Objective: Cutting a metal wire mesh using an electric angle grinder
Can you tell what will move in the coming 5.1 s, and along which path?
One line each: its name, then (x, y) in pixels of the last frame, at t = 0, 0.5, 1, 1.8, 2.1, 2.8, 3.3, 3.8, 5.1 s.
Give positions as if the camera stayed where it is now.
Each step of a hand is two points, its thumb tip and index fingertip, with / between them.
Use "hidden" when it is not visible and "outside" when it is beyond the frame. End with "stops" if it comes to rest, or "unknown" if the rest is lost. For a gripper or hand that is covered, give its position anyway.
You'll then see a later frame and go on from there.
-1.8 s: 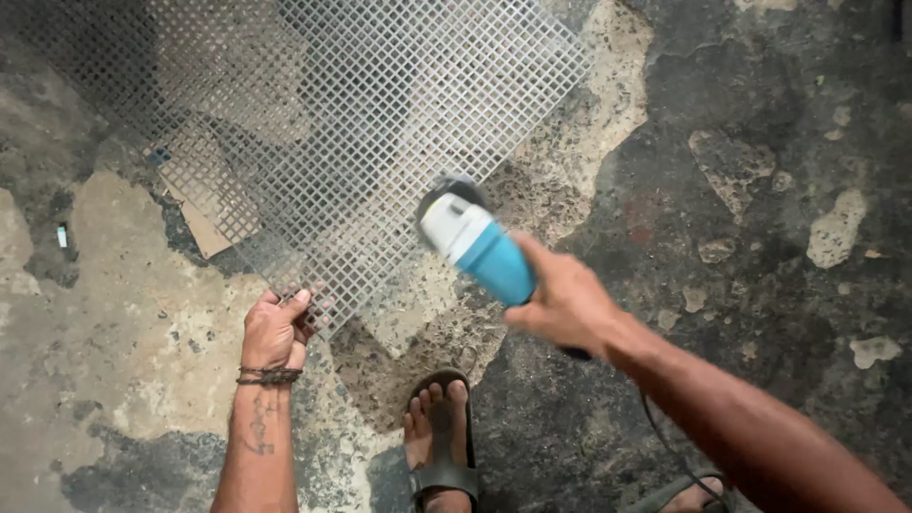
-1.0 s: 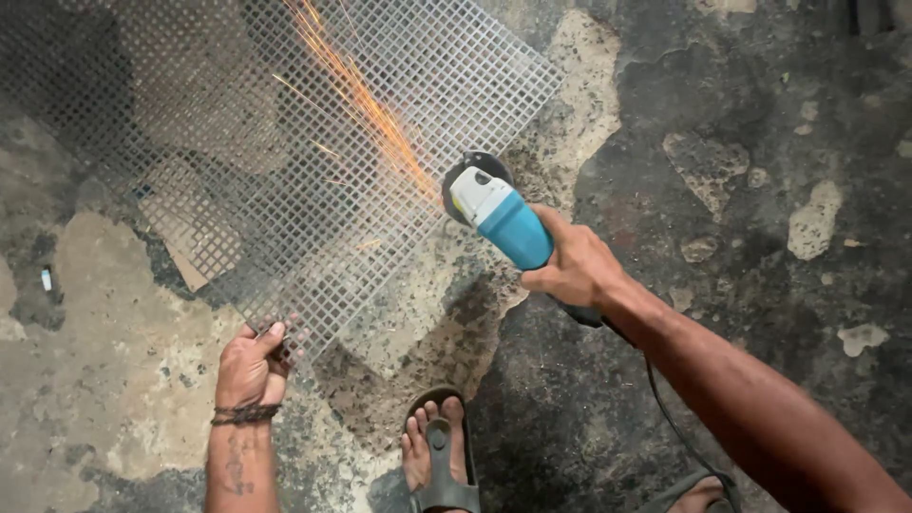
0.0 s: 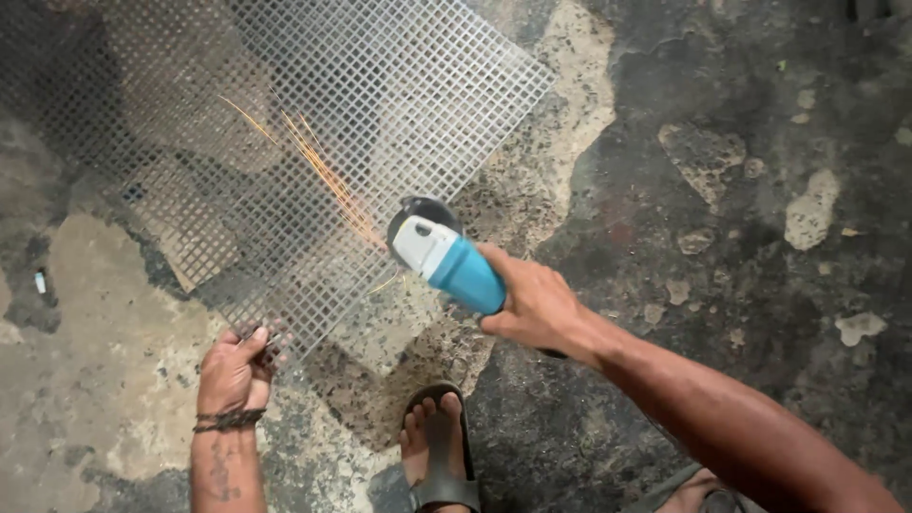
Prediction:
teal angle grinder: (467, 276) (540, 196) (599, 141) (638, 141) (625, 124) (448, 259) (353, 320) (346, 282) (339, 265)
metal wire mesh sheet: (271, 111) (254, 109) (251, 104) (216, 141) (155, 131) (154, 198) (140, 206) (137, 216) (133, 212)
left hand: (258, 336)/(256, 327) (248, 354)/(249, 343) (245, 353)/(248, 343) (64, 403)/(72, 396) (312, 308)/(335, 307) (256, 323)/(257, 329) (218, 333)/(212, 351) (211, 346)/(204, 360) (209, 356)/(199, 371)
right hand: (491, 325)/(469, 249) (550, 248)/(548, 176) (602, 190)/(611, 130) (630, 192)/(643, 130) (616, 185)/(629, 124) (467, 315)/(438, 224) (383, 361)/(346, 294) (377, 326)/(342, 256) (362, 313)/(338, 243)

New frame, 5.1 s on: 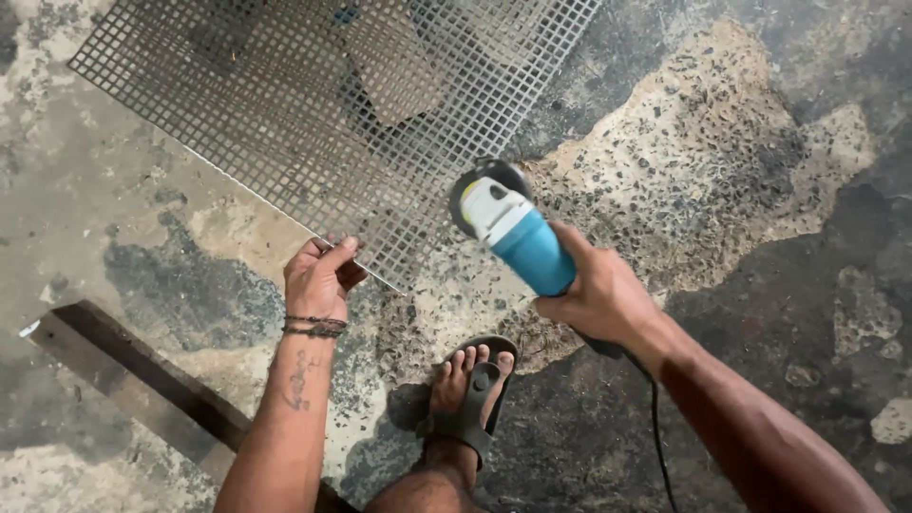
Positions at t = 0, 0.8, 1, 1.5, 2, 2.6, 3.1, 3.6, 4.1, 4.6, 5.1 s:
teal angle grinder: (532, 254) (532, 255) (495, 306) (514, 270) (559, 225) (451, 315) (524, 244) (620, 184) (461, 286) (510, 248) (652, 173)
metal wire mesh sheet: (370, 68) (372, 70) (374, 70) (368, 63) (361, 64) (358, 80) (355, 66) (342, 66) (328, 100) (322, 110) (324, 99)
left hand: (350, 240)/(333, 247) (341, 243)/(328, 245) (339, 243)/(327, 243) (329, 249)/(317, 247) (310, 262)/(300, 258) (290, 286)/(278, 281) (279, 293)/(268, 286) (218, 319)/(202, 317) (171, 321)/(166, 313) (157, 331)/(155, 323) (145, 321)/(148, 312)
right hand: (526, 312)/(541, 233) (534, 314)/(538, 231) (515, 357)/(508, 269) (519, 323)/(517, 242) (548, 282)/(558, 200) (473, 360)/(464, 287) (526, 294)/(536, 221) (600, 240)/(627, 160) (488, 341)/(479, 251) (526, 306)/(524, 225) (630, 227)/(673, 157)

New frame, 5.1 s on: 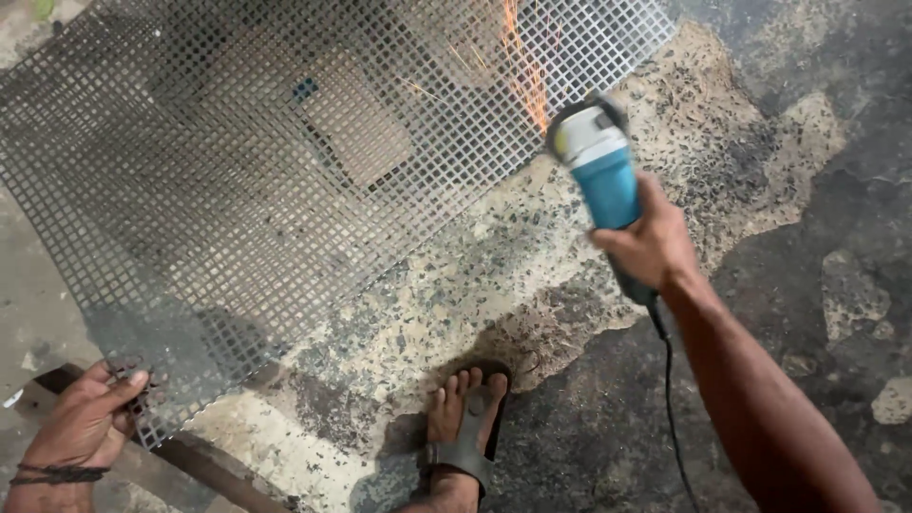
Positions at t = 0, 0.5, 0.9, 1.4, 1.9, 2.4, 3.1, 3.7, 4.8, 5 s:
teal angle grinder: (607, 191) (623, 226) (592, 254) (491, 279) (466, 270) (563, 212) (488, 272) (527, 248) (796, 223) (827, 241)
metal wire mesh sheet: (299, 150) (294, 113) (292, 110) (278, 128) (267, 117) (261, 118) (262, 112) (264, 113) (282, 136) (310, 162)
left hand: (135, 380)/(137, 370) (203, 327)/(214, 317) (300, 267)/(323, 275) (307, 262)/(315, 275) (309, 267)/(313, 274) (294, 272)/(299, 273) (258, 283)/(264, 283) (237, 296)/(241, 298) (266, 329)/(273, 325) (273, 347)/(285, 344)
right hand: (594, 244)/(626, 173) (599, 274)/(624, 210) (559, 304)/(595, 231) (477, 338)/(499, 253) (469, 323)/(479, 245) (546, 264)/(570, 195) (498, 335)/(505, 235) (531, 309)/(544, 224) (758, 266)/(796, 223) (781, 285)/(817, 253)

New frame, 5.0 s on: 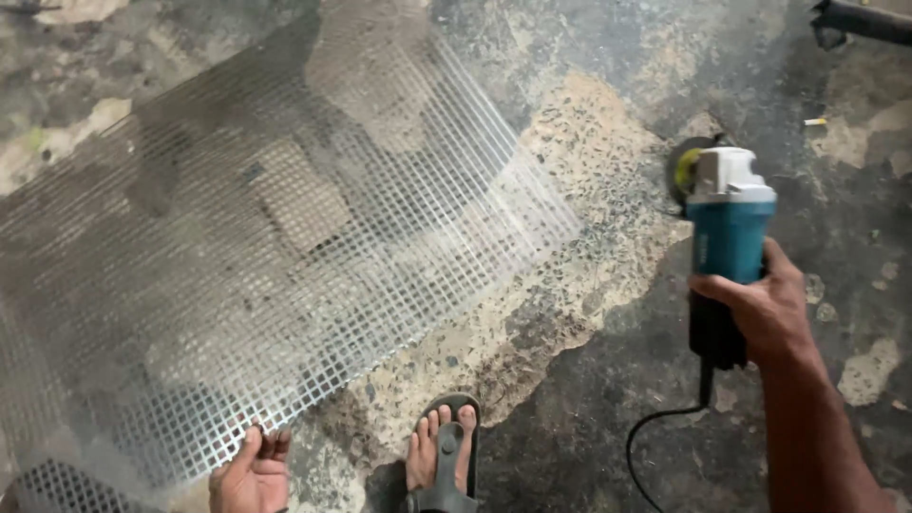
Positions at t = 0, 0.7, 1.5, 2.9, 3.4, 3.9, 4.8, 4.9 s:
teal angle grinder: (728, 239) (792, 254) (903, 304) hidden hidden (890, 318) (754, 303) (730, 294)
metal wire mesh sheet: (264, 249) (268, 221) (346, 139) (369, 144) (382, 136) (424, 125) (405, 122) (405, 122)
left hand: (247, 438)/(259, 433) (238, 394)/(237, 393) (196, 241)/(191, 221) (420, 289)/(399, 286) (469, 269)/(452, 271) (494, 267)/(474, 276) (368, 289)/(368, 288) (408, 297)/(393, 295)
right hand: (702, 285)/(725, 251) (753, 297)/(787, 265) (866, 336)/(822, 358) unknown

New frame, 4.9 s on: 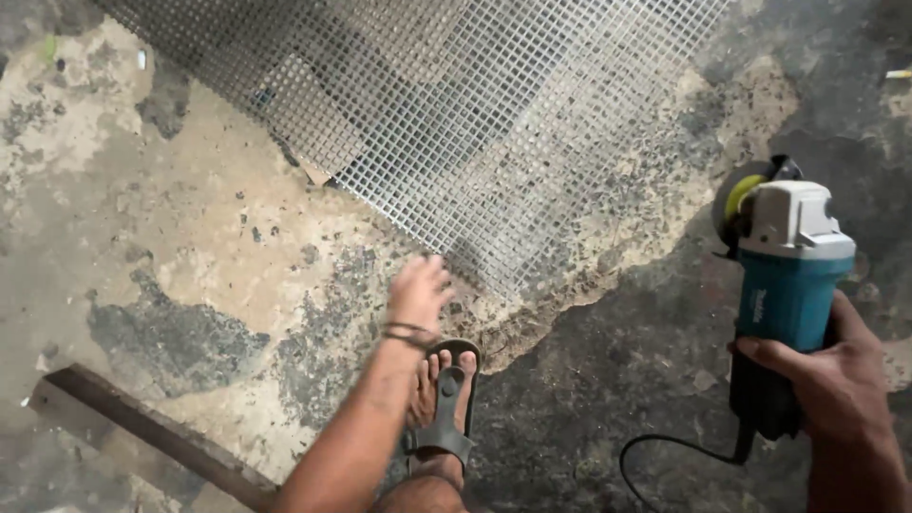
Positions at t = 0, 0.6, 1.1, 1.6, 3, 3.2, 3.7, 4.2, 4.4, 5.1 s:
teal angle grinder: (785, 296) (665, 308) (587, 328) (603, 297) (577, 287) (613, 253) (695, 197) (769, 153) (793, 141) (578, 298)
metal wire mesh sheet: (442, 64) (420, 91) (410, 101) (414, 100) (412, 86) (405, 83) (398, 93) (366, 109) (370, 113) (388, 101)
left hand: (433, 259)/(416, 253) (444, 245)/(428, 234) (433, 246)/(411, 241) (426, 250)/(400, 245) (375, 272)/(357, 258) (366, 278)/(350, 265) (340, 305)/(338, 284) (310, 326)/(312, 306) (307, 327)/(305, 313) (316, 306)/(300, 293)
right hand: (746, 352)/(789, 292) (659, 370)/(668, 284) (602, 384)/(582, 298) (592, 355)/(594, 273) (587, 343)/(582, 258) (623, 306)/(617, 230) (693, 252)/(702, 178) (743, 209)/(767, 145) (760, 198)/(799, 139) (600, 352)/(583, 264)

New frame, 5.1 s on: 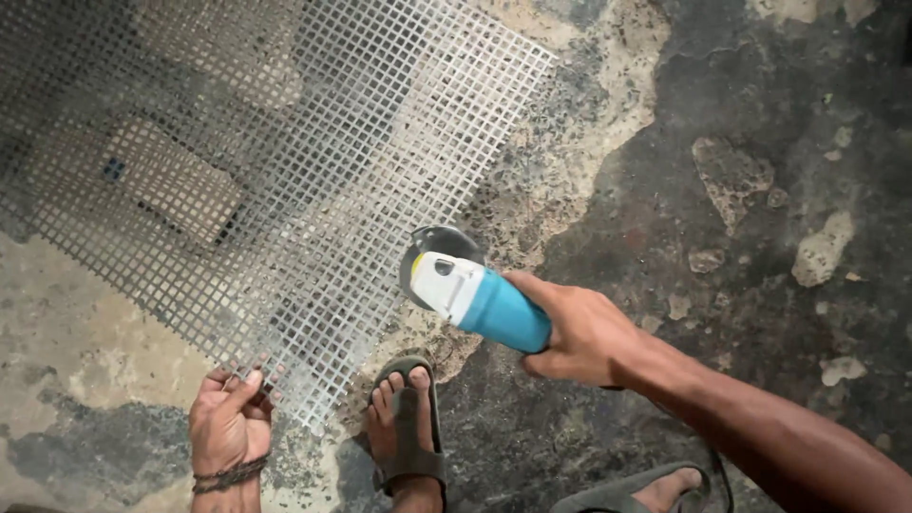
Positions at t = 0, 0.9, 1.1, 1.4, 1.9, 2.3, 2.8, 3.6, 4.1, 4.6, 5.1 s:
teal angle grinder: (504, 313) (614, 170) (658, 140) (707, 173) (700, 166) (679, 168) (680, 175) (765, 205) (778, 220) (745, 206) (651, 223)
metal wire mesh sheet: (264, 143) (234, 162) (245, 155) (194, 195) (124, 201) (129, 197) (111, 187) (87, 220) (113, 204) (210, 168) (172, 138)
left hand: (248, 382)/(227, 372) (230, 424)/(225, 399) (215, 425)/(209, 404) (109, 459)/(102, 450) (282, 358)/(294, 344) (296, 331)/(300, 322) (278, 331)/(283, 329) (264, 327)/(271, 329) (304, 308)/(307, 327) (345, 340)/(353, 333) (191, 340)/(194, 324)
right hand: (539, 366)/(502, 275) (619, 233)/(619, 157) (652, 202)/(672, 128) (684, 222)/(711, 176) (679, 209)/(696, 170) (661, 215)/(686, 161) (656, 228)/(680, 172) (722, 254)/(760, 199) (735, 269)/(776, 216) (711, 263)/(746, 203) (632, 287)/(644, 212)

